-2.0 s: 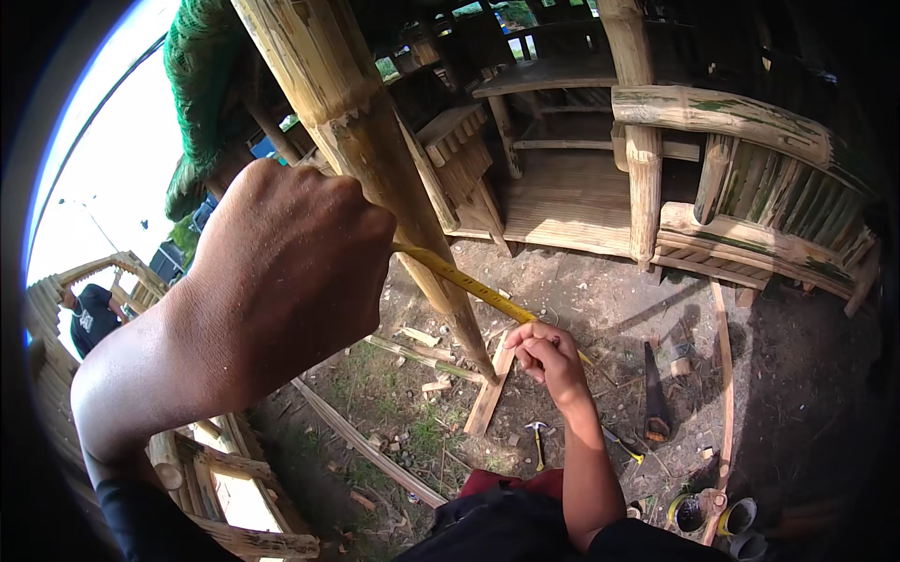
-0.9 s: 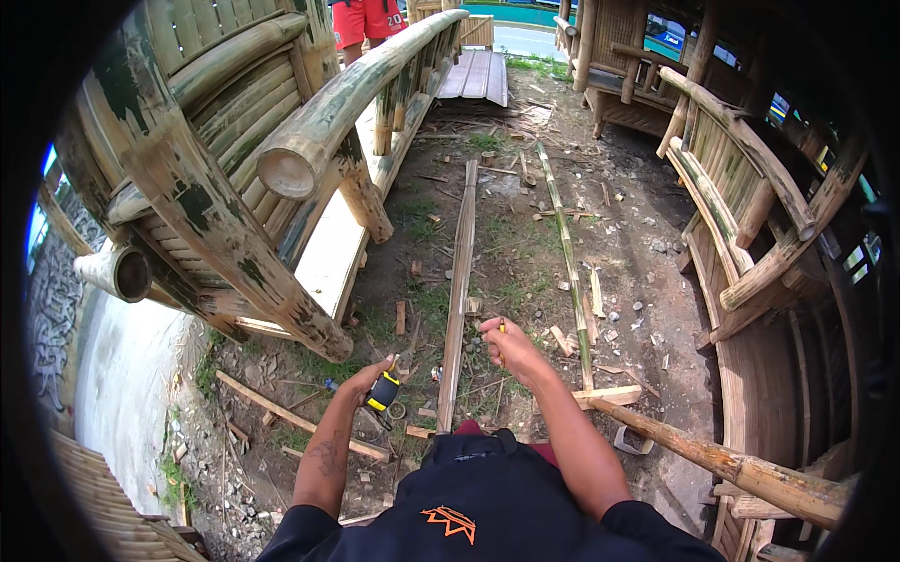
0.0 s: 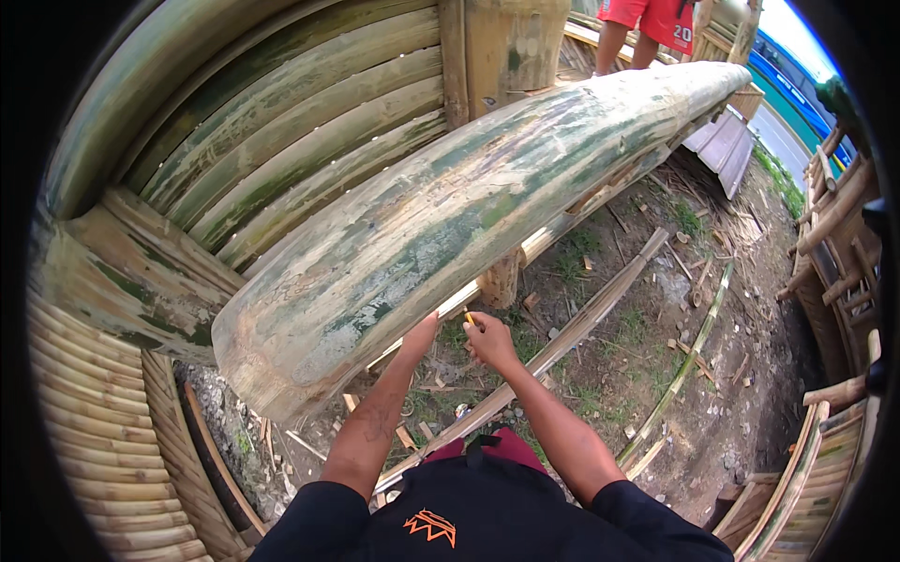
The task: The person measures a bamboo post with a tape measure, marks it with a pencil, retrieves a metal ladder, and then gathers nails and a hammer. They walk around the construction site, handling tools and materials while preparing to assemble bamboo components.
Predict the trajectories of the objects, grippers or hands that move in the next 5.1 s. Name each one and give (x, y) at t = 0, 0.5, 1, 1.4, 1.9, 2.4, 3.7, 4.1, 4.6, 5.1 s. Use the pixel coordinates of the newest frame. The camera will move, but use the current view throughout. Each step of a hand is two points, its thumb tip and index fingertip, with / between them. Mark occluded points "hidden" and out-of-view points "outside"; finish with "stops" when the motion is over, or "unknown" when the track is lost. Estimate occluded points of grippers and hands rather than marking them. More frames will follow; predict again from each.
left hand: (434, 311)/(433, 303) (399, 523)/(400, 519) outside outside outside outside outside (519, 542)/(516, 534) (488, 519)/(475, 517) (470, 533)/(463, 529)
right hand: (470, 328)/(471, 320) (437, 274)/(432, 257) outside outside outside outside outside outside (349, 554)/(359, 553) outside

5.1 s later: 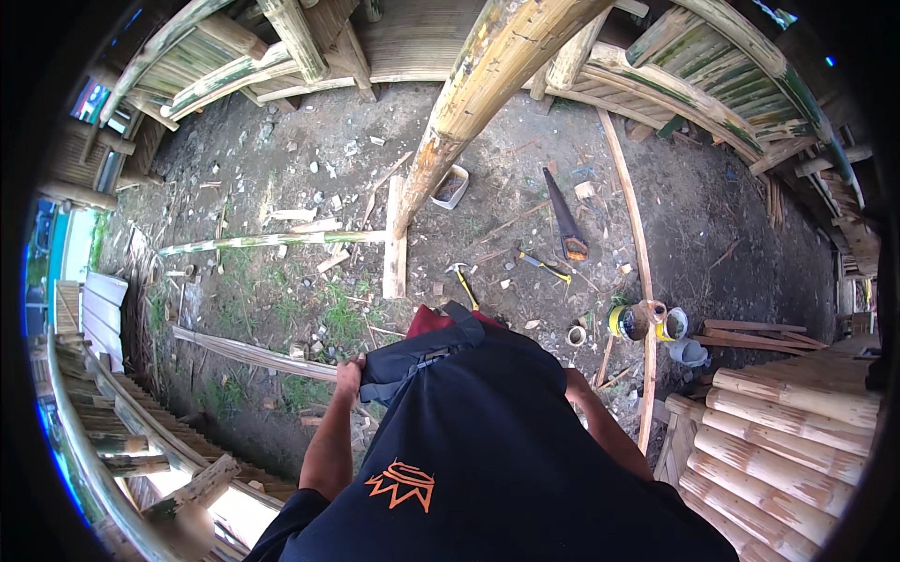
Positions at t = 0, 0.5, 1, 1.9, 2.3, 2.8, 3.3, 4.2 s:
left hand: (360, 355)/(366, 361) (430, 292)/(432, 291) (538, 285)/(538, 287) (743, 229)/(738, 230) (763, 222)/(757, 220) (826, 277)/(824, 279) (823, 240)/(821, 241) (844, 254)/(842, 254)
right hand: (551, 381)/(553, 384) (514, 252)/(512, 252) (580, 261)/(573, 259) (775, 266)/(769, 265) (790, 265)/(785, 267) (811, 298)/(809, 298) (839, 283)/(837, 284) (855, 278)/(854, 278)

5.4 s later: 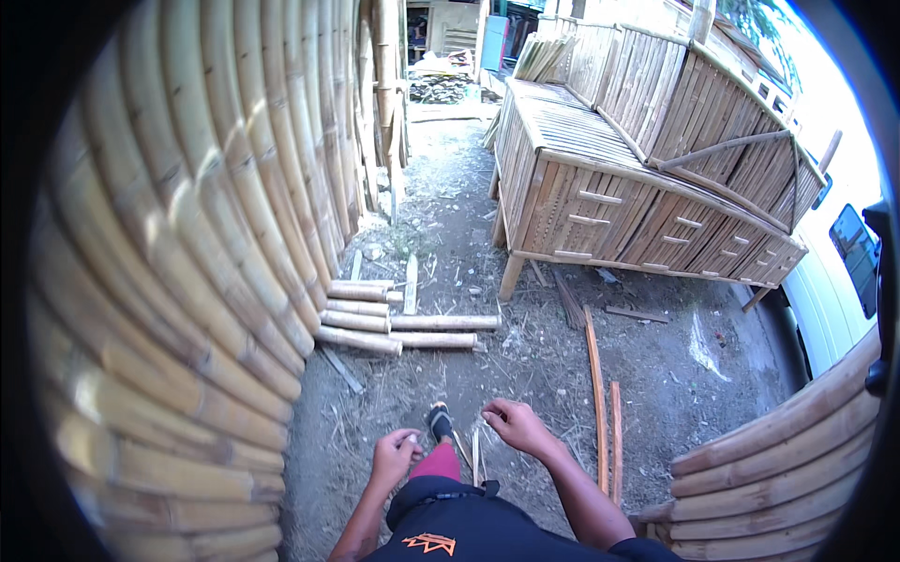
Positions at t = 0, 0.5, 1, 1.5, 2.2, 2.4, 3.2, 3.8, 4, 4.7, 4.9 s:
left hand: (414, 434)/(420, 431) (449, 187)/(453, 190) (410, 148)/(411, 150) (457, 95)/(458, 98) (480, 65)/(487, 69) (502, 60)/(506, 64) (533, 62)/(536, 64) (538, 54)/(540, 55) (534, 50)/(534, 51) (523, 49)/(523, 51) (527, 48)/(527, 49)
right hand: (488, 417)/(488, 413) (498, 254)/(500, 259) (455, 104)/(455, 107) (479, 119)/(478, 122) (486, 68)/(485, 74) (504, 63)/(503, 68) (533, 64)/(532, 65) (537, 58)/(536, 58) (535, 51)/(533, 52) stops

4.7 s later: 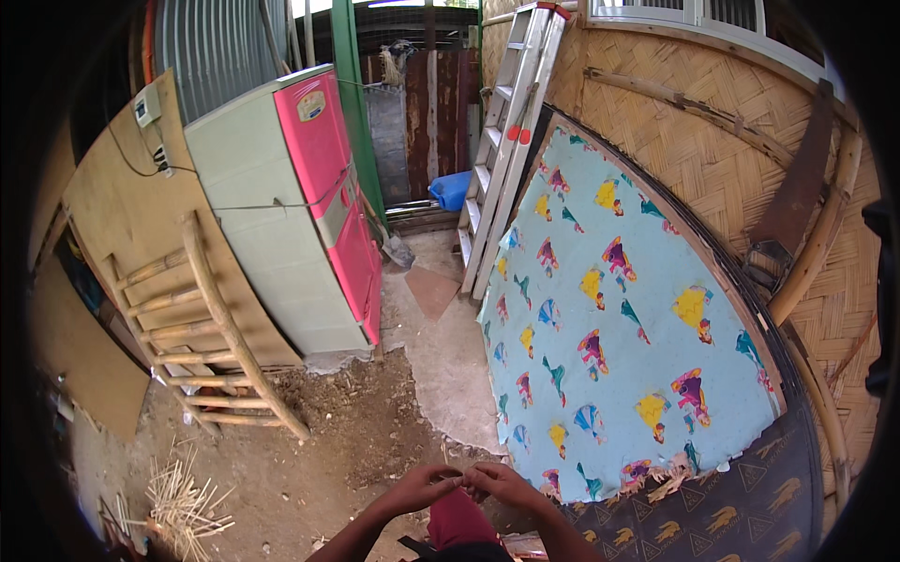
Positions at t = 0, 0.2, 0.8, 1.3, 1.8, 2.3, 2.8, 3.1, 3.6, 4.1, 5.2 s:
aluminum folding ladder with red hinges: (506, 143) (506, 143) (519, 126) (448, 135) (354, 212) (332, 335) (341, 358) (376, 392) (411, 452) (351, 523) hidden
left hand: (457, 481)/(459, 472) (477, 330)/(481, 328) (465, 127)/(464, 128) (467, 76)/(422, 66) (352, 216)/(322, 204) (329, 335)/(319, 345) (392, 250)/(383, 265) (402, 277)/(390, 283) (409, 360)/(393, 367) (345, 488)/(334, 489) unknown
right hand: (471, 469)/(462, 482) (500, 300)/(496, 309) (533, 92)/(547, 96) (449, 108)/(473, 103) (431, 116)/(431, 119) (370, 200)/(381, 217) (370, 239)/(383, 246) (391, 261)/(397, 271) (418, 297)/(430, 301) (340, 339)/(363, 352) unknown

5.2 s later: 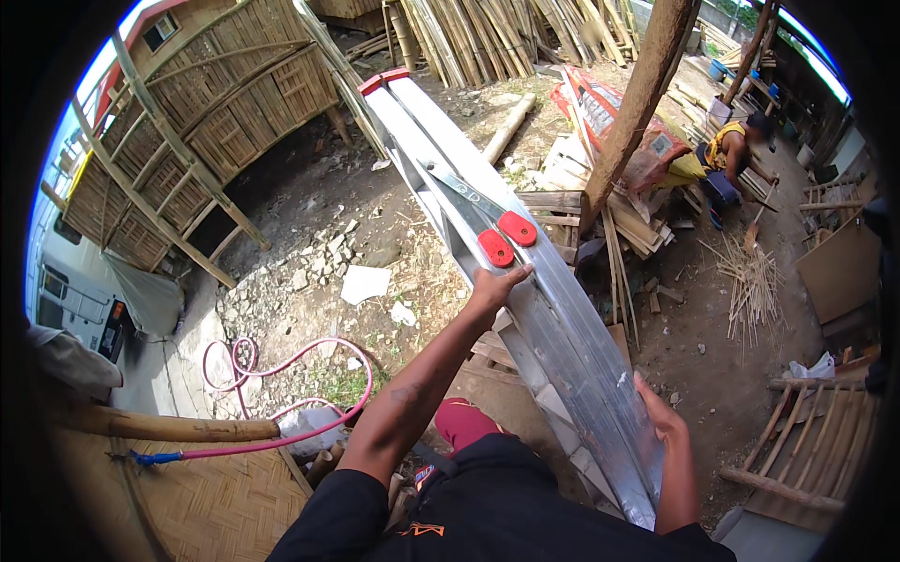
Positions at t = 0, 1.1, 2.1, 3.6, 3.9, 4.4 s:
aluminum folding ladder with red hinges: (517, 267) (408, 63) (379, 21) (327, 17) (320, 20) (309, 21)
left hand: (527, 269)/(515, 263) (410, 64)/(412, 71) (379, 19)/(381, 24) (328, 17)/(329, 22) (321, 20)/(323, 25) (309, 22)/(310, 25)
right hand: (636, 375)/(618, 387) (438, 75)/(452, 97) (402, 20)/(414, 29) (338, 14)/(343, 19) (329, 15)/(335, 21) (316, 17)/(322, 21)

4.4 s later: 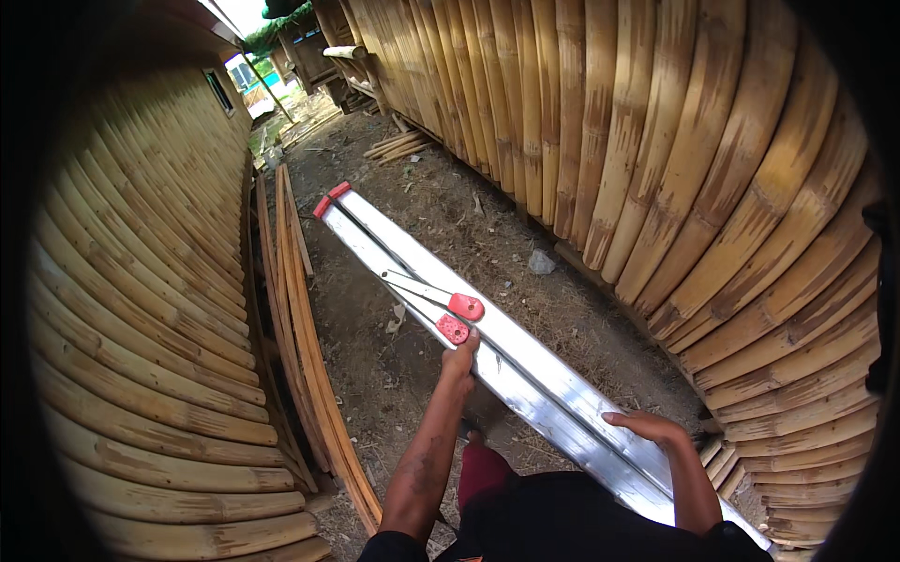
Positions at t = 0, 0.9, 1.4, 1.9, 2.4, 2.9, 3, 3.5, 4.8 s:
aluminum folding ladder with red hinges: (475, 330) (325, 149) (304, 123) (297, 110) (286, 105) (282, 96) (280, 95) (273, 95) (256, 107)
left hand: (476, 333)/(475, 338) (327, 150)/(331, 157) (307, 125)/(310, 130) (299, 112)/(301, 115) (287, 105)/(289, 108) (283, 98)/(284, 100) (281, 96)/(281, 98) (274, 95)/(274, 96) (257, 106)/(258, 108)
right hand: (605, 420)/(616, 427) (358, 155)/(379, 176) (322, 121)/(337, 135) (312, 106)/(324, 114) (298, 100)/(306, 107) (294, 92)/(299, 97) (292, 90)/(297, 95) (285, 91)/(290, 96) (273, 100)/(276, 103)

